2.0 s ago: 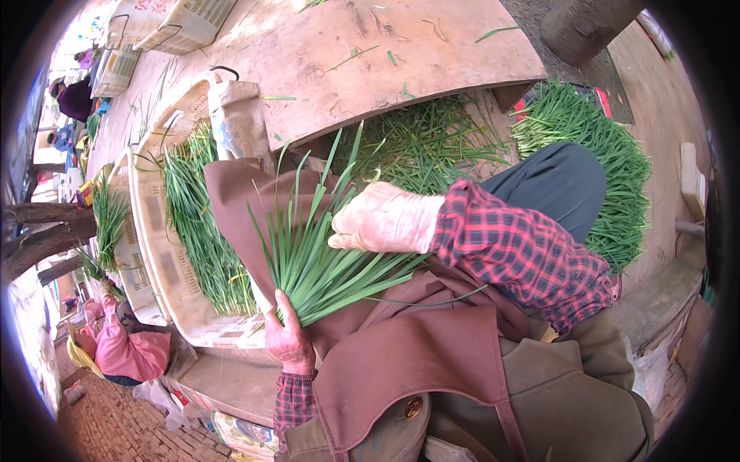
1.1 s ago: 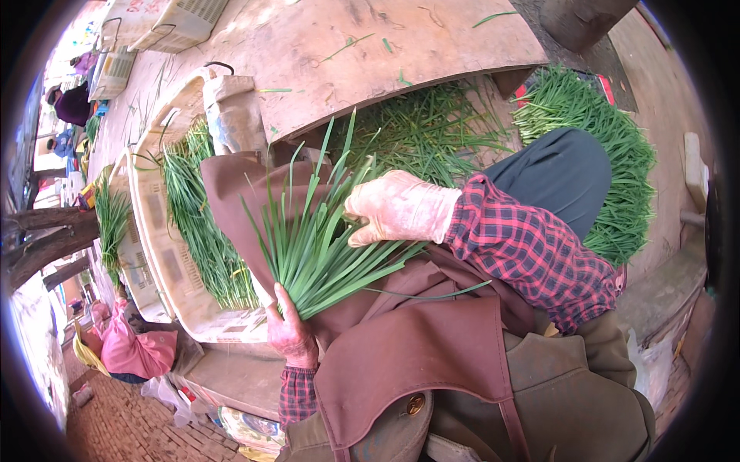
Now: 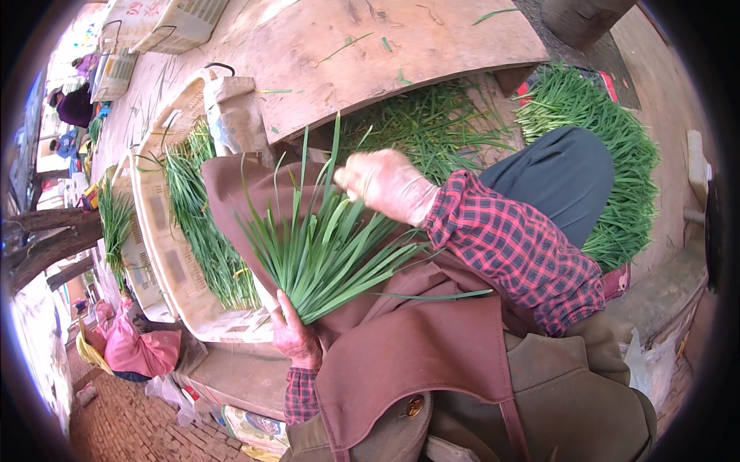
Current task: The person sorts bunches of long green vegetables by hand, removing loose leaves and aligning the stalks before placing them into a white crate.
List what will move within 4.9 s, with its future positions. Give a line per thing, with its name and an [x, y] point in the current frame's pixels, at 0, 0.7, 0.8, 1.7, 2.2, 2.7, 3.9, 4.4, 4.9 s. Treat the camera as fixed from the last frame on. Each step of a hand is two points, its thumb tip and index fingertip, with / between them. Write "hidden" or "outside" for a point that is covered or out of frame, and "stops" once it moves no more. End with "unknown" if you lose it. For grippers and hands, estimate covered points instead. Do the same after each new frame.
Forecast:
bunch of green garlic chives: [320, 256] [319, 257] [323, 252] [321, 258] [323, 258] [325, 256] [322, 257] [317, 253] [305, 251]
left hand: [292, 313]/[278, 292] [292, 312]/[279, 291] [293, 311]/[279, 291] [294, 310]/[279, 293] [295, 311]/[278, 293] [295, 311]/[277, 294] [296, 311]/[278, 293] [293, 305]/[264, 294] [287, 309]/[262, 289]
right hand: [341, 178]/[352, 179] [333, 164]/[338, 183] [355, 130]/[358, 145] [358, 172]/[360, 180] [364, 177]/[382, 190] [366, 166]/[371, 162] [358, 145]/[364, 147] [398, 146]/[405, 141] [359, 219]/[369, 198]

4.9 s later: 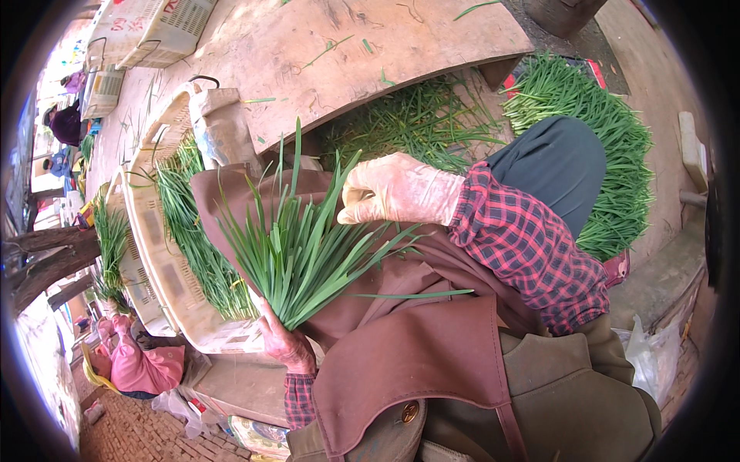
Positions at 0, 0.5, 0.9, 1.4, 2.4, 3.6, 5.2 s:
right hand: [347, 224]/[357, 202] [375, 142]/[380, 142] [356, 189]/[367, 187] [384, 231]/[373, 210] [407, 165]/[408, 182] [386, 167]/[392, 170] [391, 192]/[416, 179]

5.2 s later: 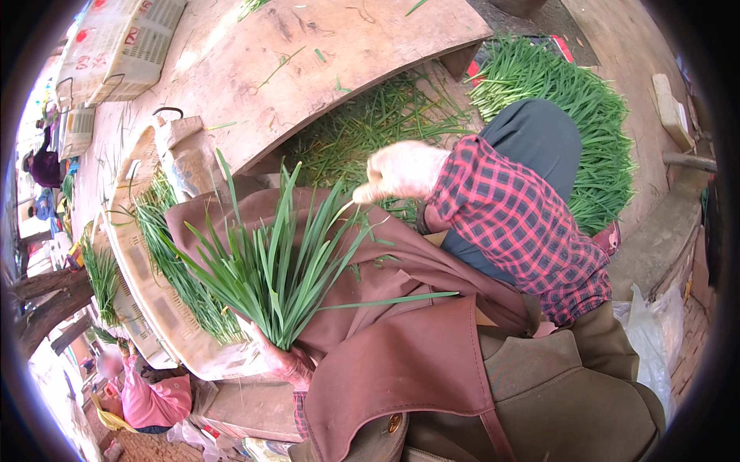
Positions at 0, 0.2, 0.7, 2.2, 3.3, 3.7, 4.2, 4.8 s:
bunch of green garlic chives: [275, 273] [277, 271] [273, 275] [277, 275] [273, 268] [237, 176] [284, 91] [330, 98]
left hand: [279, 333]/[252, 322] [278, 329]/[247, 320] [281, 336]/[252, 323] [269, 332]/[233, 321] [269, 316]/[228, 303] [289, 258]/[269, 243] [337, 152]/[312, 138] [343, 139]/[346, 132]
right hand: [360, 202]/[385, 184] [364, 152]/[368, 171] [340, 225]/[338, 228] [316, 277]/[311, 264] [316, 281]/[313, 271] [327, 305]/[304, 287] [309, 161]/[325, 136] [353, 125]/[346, 119]

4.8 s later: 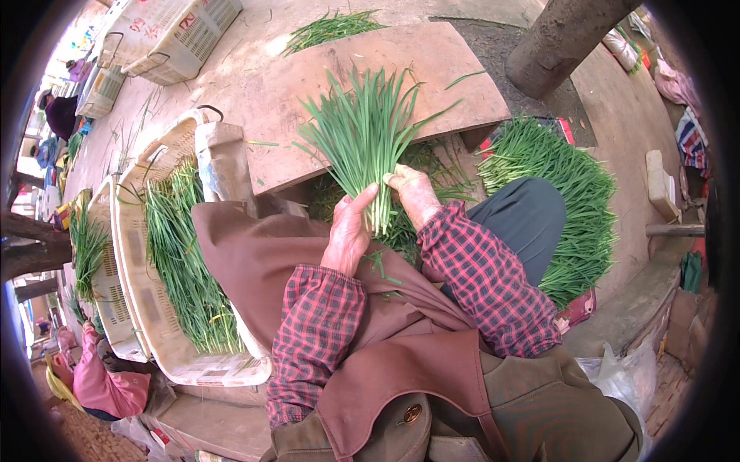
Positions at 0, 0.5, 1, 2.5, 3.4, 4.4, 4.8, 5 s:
left hand: [369, 187]/[372, 181] [381, 184]/[380, 171] [379, 181]/[395, 177] [397, 200]/[397, 189] stops
right hand: [380, 177]/[374, 169] [389, 201]/[397, 191] [395, 197]/[386, 192] [408, 184]/[407, 177] [380, 135]/[379, 134] [377, 142]/[371, 122] [380, 146]/[375, 138] [393, 113]/[387, 110]

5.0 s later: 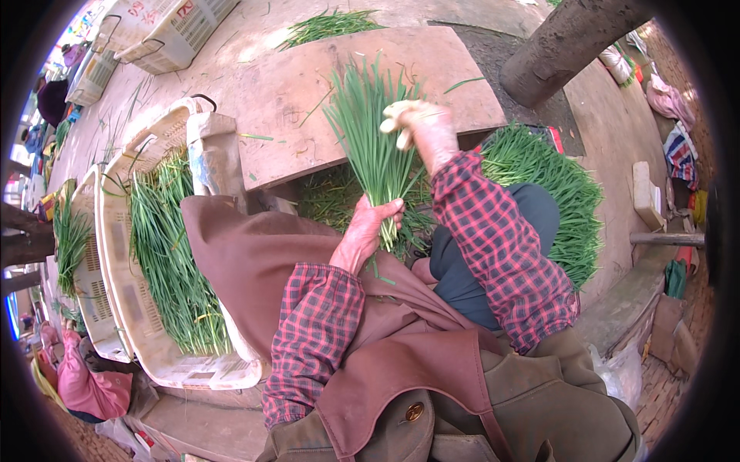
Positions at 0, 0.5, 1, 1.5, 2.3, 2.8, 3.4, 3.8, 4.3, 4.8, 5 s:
bunch of green garlic chives: [375, 148] [372, 147] [369, 151] [360, 147] [342, 140] [343, 141] [345, 140] [297, 223] [291, 294] stops
left hand: [400, 203]/[396, 193] [400, 201]/[397, 192] [375, 181]/[390, 184] [380, 185]/[382, 184] [373, 185]/[372, 183] [374, 185]/[372, 186] [370, 186]/[370, 184] [319, 318]/[322, 299] [312, 375]/[303, 361] stops
right hand: [399, 113]/[392, 110] [383, 148]/[388, 135] [416, 157]/[408, 148] [502, 180]/[492, 165] [379, 230]/[381, 231] [376, 234]/[377, 237] [367, 241]/[373, 249] [455, 171]/[438, 173] [363, 263]/[351, 228] [338, 297]/[341, 266] [331, 296]/[339, 266]

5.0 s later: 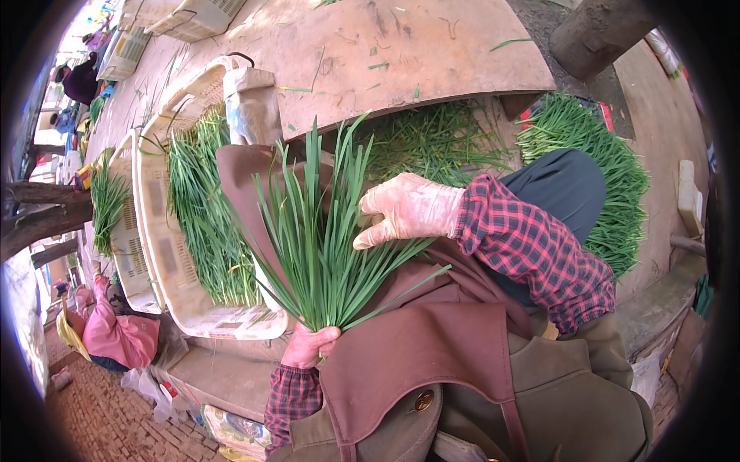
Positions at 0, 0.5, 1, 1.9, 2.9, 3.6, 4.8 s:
right hand: [362, 247]/[374, 218] [399, 169]/[394, 174] [365, 215]/[364, 197] [389, 177]/[390, 181] [383, 173]/[386, 184] [338, 200]/[324, 175] [367, 162]/[363, 165]

